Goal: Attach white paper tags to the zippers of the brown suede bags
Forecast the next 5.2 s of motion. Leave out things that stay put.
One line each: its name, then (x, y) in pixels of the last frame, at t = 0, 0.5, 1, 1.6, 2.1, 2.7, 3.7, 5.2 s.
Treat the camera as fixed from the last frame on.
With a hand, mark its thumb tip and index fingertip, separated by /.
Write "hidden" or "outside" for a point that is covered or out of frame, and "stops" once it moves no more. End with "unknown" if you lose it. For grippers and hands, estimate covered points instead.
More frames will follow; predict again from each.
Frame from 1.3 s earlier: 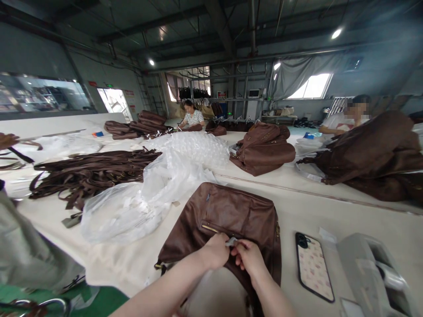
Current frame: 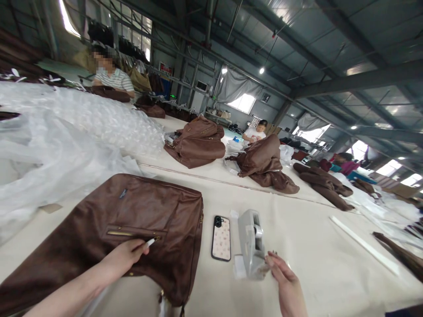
brown suede bag: (135, 227) (135, 227) (135, 227) (135, 227) (135, 227) (141, 227) (144, 227) (126, 228)
white paper tag: (151, 242) (150, 244) (150, 245) (146, 246) (150, 246) (149, 255) hidden hidden
piece of clear tape: hidden (269, 267) (217, 246) hidden hidden hidden hidden hidden
left hand: (148, 247)/(145, 255) (155, 244)/(149, 255) (150, 248)/(144, 260) (144, 251)/(146, 259) (149, 244)/(145, 259) (147, 262)/(140, 270) (134, 277)/(147, 255) (28, 244)/(26, 261)
right hand: (272, 262)/(268, 259) (271, 280)/(269, 280) (207, 247)/(206, 247) (146, 246)/(150, 254) (145, 249)/(151, 258) (145, 261)/(143, 265) (147, 255)/(148, 268) (136, 270)/(142, 256)

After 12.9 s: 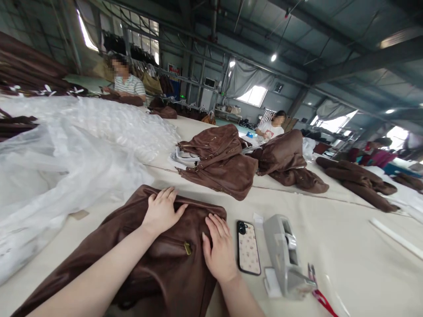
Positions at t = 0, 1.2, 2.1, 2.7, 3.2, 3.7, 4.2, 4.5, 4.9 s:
brown suede bag: (145, 255) (150, 244) (161, 232) (164, 234) (163, 229) (168, 230) (168, 234) stops
white paper tag: (258, 218) (251, 218) (173, 247) (176, 241) (178, 238) (187, 250) (184, 258) (177, 254) (177, 261)
left hand: (186, 203)/(180, 190) (191, 256)/(202, 209) (189, 229)/(187, 237) (182, 236)/(178, 240) (183, 237)/(181, 243) (190, 251)/(189, 258) (187, 262)/(184, 268) (181, 250)/(177, 260) (176, 257)/(176, 265)
right hand: (207, 235)/(205, 217) (254, 222)/(254, 219) (190, 250)/(179, 244) (192, 256)/(192, 258) (198, 241)/(196, 246) (201, 252)/(198, 251) (202, 251)/(197, 254) (200, 247)/(195, 255) (189, 251)/(188, 261)

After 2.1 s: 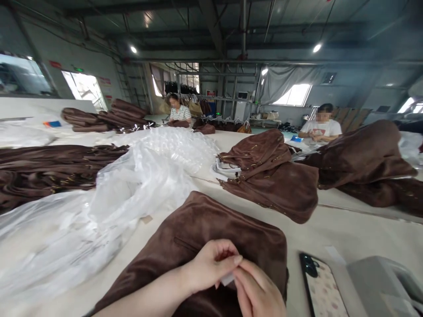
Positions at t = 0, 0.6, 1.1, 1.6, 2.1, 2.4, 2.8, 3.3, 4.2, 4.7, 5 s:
brown suede bag: (211, 251) (214, 253) (213, 246) (218, 250) (219, 255) (219, 257) (223, 263) stops
white paper tag: (228, 278) (231, 270) (231, 264) (246, 288) (241, 298) (232, 287) (232, 296) (235, 292) (235, 285) (236, 281) (237, 282)
left hand: (243, 255)/(240, 263) (234, 260)/(229, 264) (234, 261)/(232, 268) (247, 286)/(244, 294) (243, 299)/(239, 307) (234, 279)/(229, 290) (228, 286)/(228, 297) (237, 281)/(235, 295) (235, 285)/(241, 288) (233, 276)/(239, 285) (227, 292)/(240, 277)
right hand: (245, 283)/(231, 270) (245, 288)/(246, 292) (251, 270)/(249, 276) (257, 286)/(252, 285) (258, 287)/(252, 288) (255, 280)/(249, 288) (242, 282)/(242, 296) (241, 295)/(233, 297) (244, 269)/(235, 281) (236, 273)/(229, 286) (237, 273)/(237, 295)

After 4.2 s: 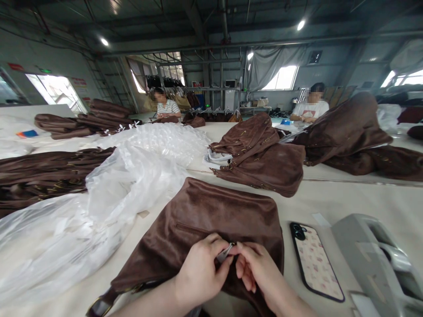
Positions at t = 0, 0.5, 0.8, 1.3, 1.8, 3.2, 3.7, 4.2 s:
piece of clear tape: hidden hidden hidden hidden hidden outside (244, 233) hidden
left hand: (228, 255)/(234, 257) (227, 248)/(233, 255) (223, 262)/(233, 249) (226, 253)/(232, 256) (238, 257)/(231, 258) (225, 255)/(226, 259) (218, 254)/(226, 251) (218, 256)/(227, 246)
right hand: (236, 241)/(230, 253) (229, 245)/(225, 258) (230, 245)/(232, 263) (231, 243)/(231, 261) (255, 253)/(251, 257) outside (252, 245)/(250, 258) (229, 248)/(232, 262)

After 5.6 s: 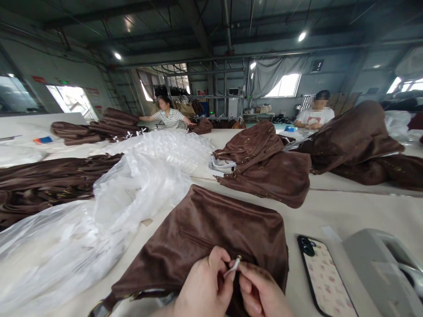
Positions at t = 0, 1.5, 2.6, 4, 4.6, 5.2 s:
brown suede bag: (215, 242) (218, 250) (230, 251) (212, 246) (209, 247) (205, 249)
white paper tag: (233, 268) (245, 273) (231, 267) hidden hidden hidden
left hand: (231, 273)/(231, 266) (237, 255)/(237, 258) (232, 259)/(233, 255) (228, 254)/(231, 248) (224, 257)/(236, 236) (223, 262)/(234, 228)
right hand: (241, 262)/(245, 288) (251, 281)/(249, 291) (238, 277)/(239, 284) (231, 288)/(237, 292) outside outside

